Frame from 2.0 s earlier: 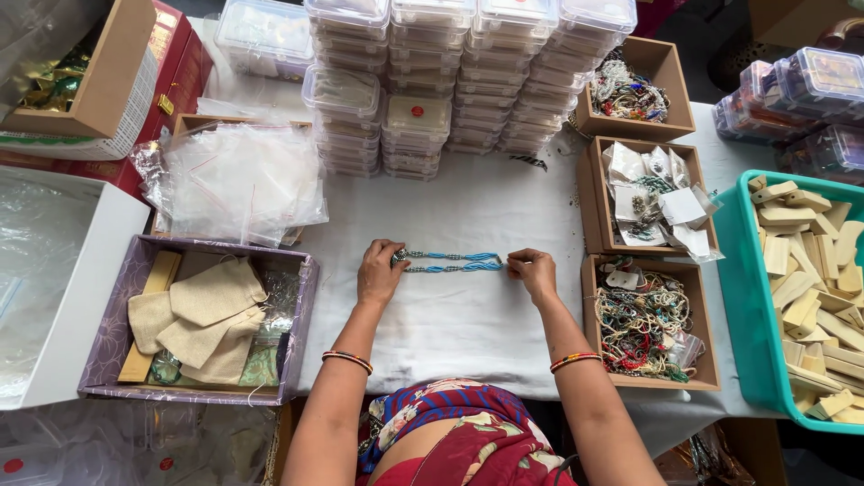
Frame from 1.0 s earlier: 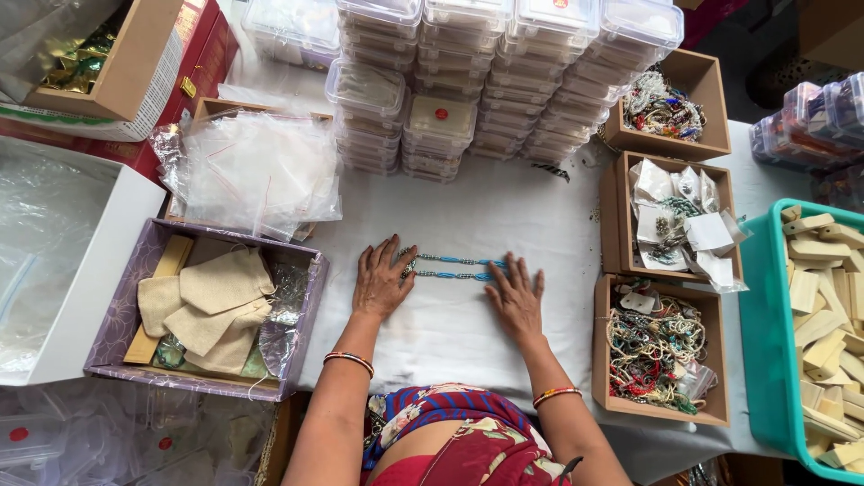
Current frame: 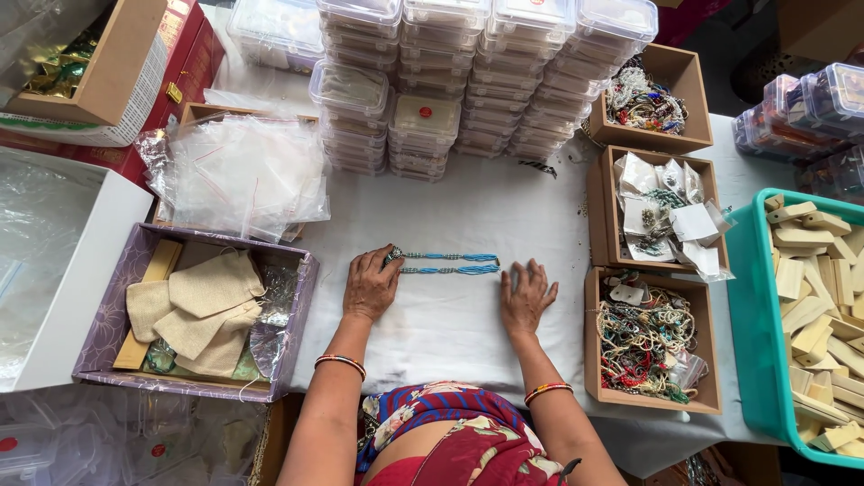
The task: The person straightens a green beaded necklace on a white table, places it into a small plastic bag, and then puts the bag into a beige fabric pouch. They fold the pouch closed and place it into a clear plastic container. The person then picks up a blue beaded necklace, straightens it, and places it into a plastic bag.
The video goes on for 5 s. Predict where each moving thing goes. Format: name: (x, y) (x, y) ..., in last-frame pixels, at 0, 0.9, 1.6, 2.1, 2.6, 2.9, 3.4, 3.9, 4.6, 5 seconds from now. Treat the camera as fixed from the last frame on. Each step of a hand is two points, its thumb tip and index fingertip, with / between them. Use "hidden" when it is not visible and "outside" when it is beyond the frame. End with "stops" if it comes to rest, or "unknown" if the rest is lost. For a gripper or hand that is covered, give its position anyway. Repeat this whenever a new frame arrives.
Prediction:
blue beaded necklace: (445, 263) (441, 262) (445, 261) (440, 269) (441, 264) (441, 262) (432, 258) stops
left hand: (398, 272)/(401, 260) (387, 269)/(397, 254) (397, 274)/(395, 269) (400, 272)/(394, 253) (401, 271)/(397, 261) (405, 277)/(400, 270) (405, 284)/(400, 273) (406, 283)/(398, 279) (407, 286)/(406, 276) (407, 277)/(406, 255)
right hand: (499, 274)/(509, 263) (417, 294)/(424, 258) (475, 273)/(482, 257) (465, 281)/(471, 272) (472, 274)/(483, 260) (462, 280)/(470, 262) (456, 255)/(469, 227) (453, 266)/(463, 267) (430, 269)/(437, 242) (428, 293)/(435, 273)

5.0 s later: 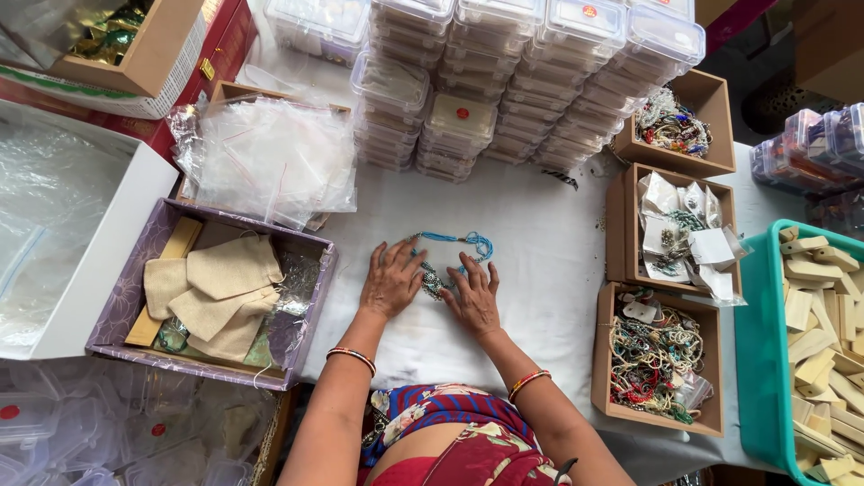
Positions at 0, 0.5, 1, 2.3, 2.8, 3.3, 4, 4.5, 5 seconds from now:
blue beaded necklace: (447, 259) (447, 257) (448, 258) (447, 264) (439, 270) (444, 265) (447, 250) (450, 238) (463, 253)
left hand: (422, 274)/(423, 252) (426, 293)/(431, 273) (426, 281)/(424, 272) (429, 283)/(429, 267) (424, 277)/(419, 269) (418, 269)/(407, 256) (456, 257)/(448, 256) (453, 231)/(453, 234) (453, 236)/(456, 246)
right hand: (442, 292)/(450, 273) (438, 295)/(443, 278) (439, 291)/(446, 274) (441, 297)/(450, 289) (459, 261)/(459, 248) (436, 296)/(449, 287) (455, 261)/(451, 231) (445, 257)/(447, 255) (461, 242)/(464, 237)

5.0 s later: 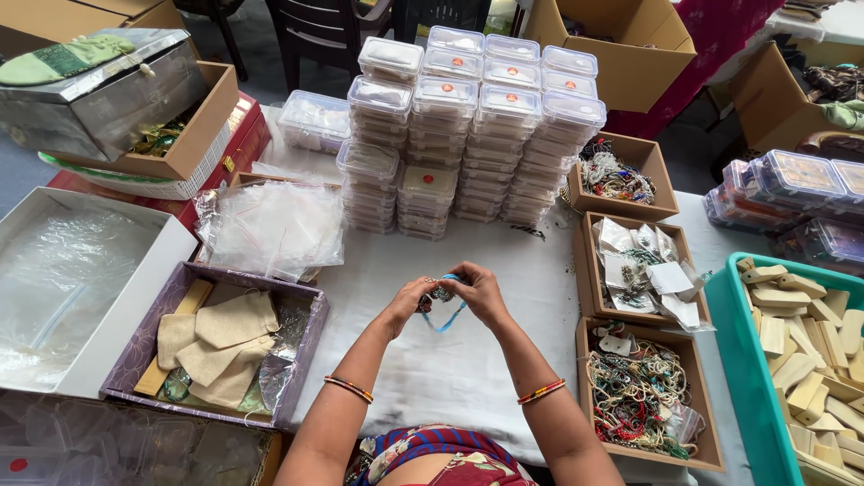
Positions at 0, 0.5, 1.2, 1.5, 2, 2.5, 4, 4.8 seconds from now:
blue beaded necklace: (443, 297) (441, 309) (442, 303) (465, 302) (444, 306) (458, 304) (453, 315) (449, 308)
left hand: (434, 283)/(438, 292) (442, 297)/(443, 298) (439, 280)/(432, 275) (459, 295)/(461, 297) (441, 287)/(435, 282) (452, 297)/(456, 298) (450, 302)/(449, 302) (446, 308)/(444, 295)
right hand: (439, 286)/(442, 282) (451, 278)/(448, 280) (440, 310)/(441, 314) (471, 286)/(473, 288) (446, 313)/(446, 313) (468, 295)/(468, 298) (458, 314)/(458, 308) (462, 302)/(462, 298)

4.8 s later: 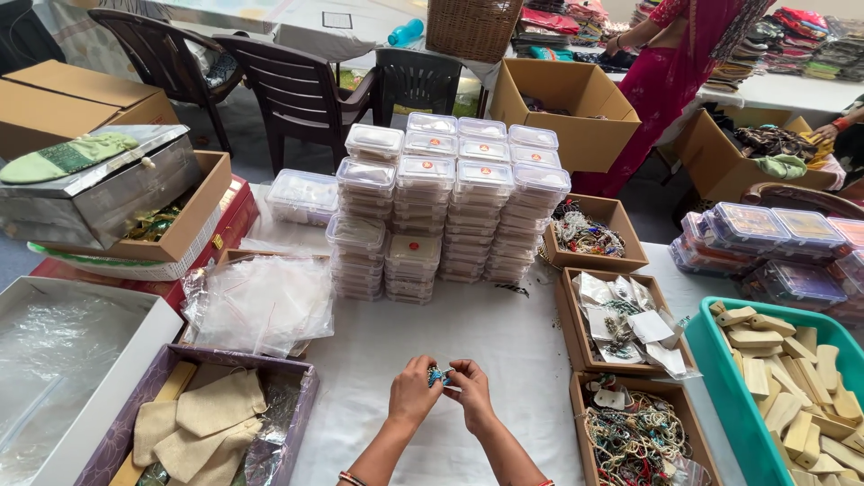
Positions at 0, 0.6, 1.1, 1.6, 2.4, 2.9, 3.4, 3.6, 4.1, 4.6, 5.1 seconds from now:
blue beaded necklace: (437, 378) (442, 373) (446, 368) (441, 373) (449, 374) (452, 364) (444, 372) (448, 388) (443, 394) (443, 396) (449, 388)
small clear plastic bag: hidden hidden hidden hidden hidden hidden hidden hidden hidden (324, 296) (429, 377)
left hand: (434, 378)/(432, 364) (439, 357)/(434, 361) (454, 370)/(448, 361) (447, 372)/(442, 366) (448, 371)/(444, 369) (443, 358)/(444, 359) (447, 375)/(440, 366) (433, 381)/(425, 371) (290, 339)/(266, 321) (341, 323)/(340, 322) (430, 384)/(424, 381)
right hand: (450, 371)/(451, 366) (444, 377)/(449, 372) (459, 366)/(462, 360) (454, 377)/(453, 372) (456, 373)/(456, 368) (461, 371)/(461, 357) (457, 372)/(459, 373) (456, 382)/(457, 384) (451, 389)/(453, 388) (450, 390)/(452, 388) (456, 386)/(461, 382)

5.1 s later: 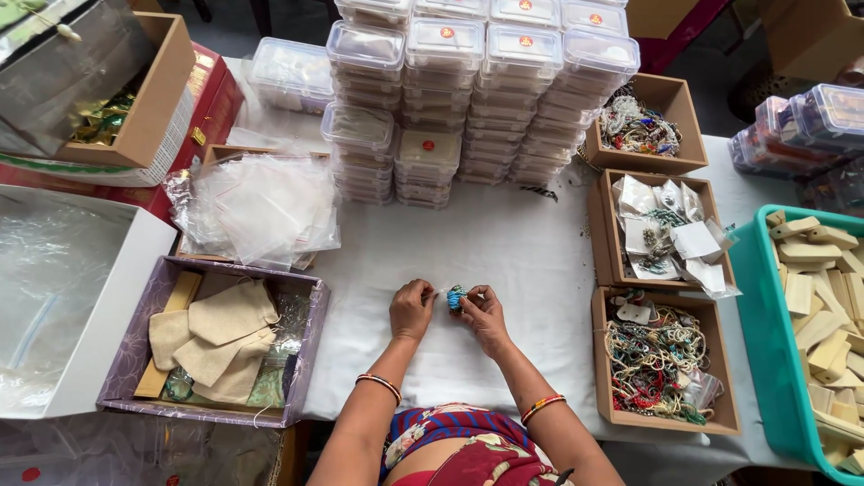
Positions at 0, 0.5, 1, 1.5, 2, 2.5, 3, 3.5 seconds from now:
blue beaded necklace: (455, 298) (454, 297) (447, 297) (433, 274) (449, 280) (444, 302) (448, 311) (465, 307)
small clear plastic bag: (435, 286) (431, 284) (419, 274) (423, 276) (446, 282) (443, 310) (442, 317) (463, 307)
left hand: (435, 293)/(429, 290) (434, 296)/(436, 292) (432, 305)/(445, 282) (431, 305)/(447, 288) (428, 295)/(432, 291) (437, 333)/(438, 316) (428, 321)/(420, 306) (288, 307)/(262, 302)
right hand: (463, 297)/(468, 293) (461, 296)/(466, 293) (450, 289)/(455, 290) (452, 287)/(461, 263) (459, 297)/(456, 287) (467, 324)/(460, 319) (454, 322)/(459, 294) (475, 313)/(478, 291)

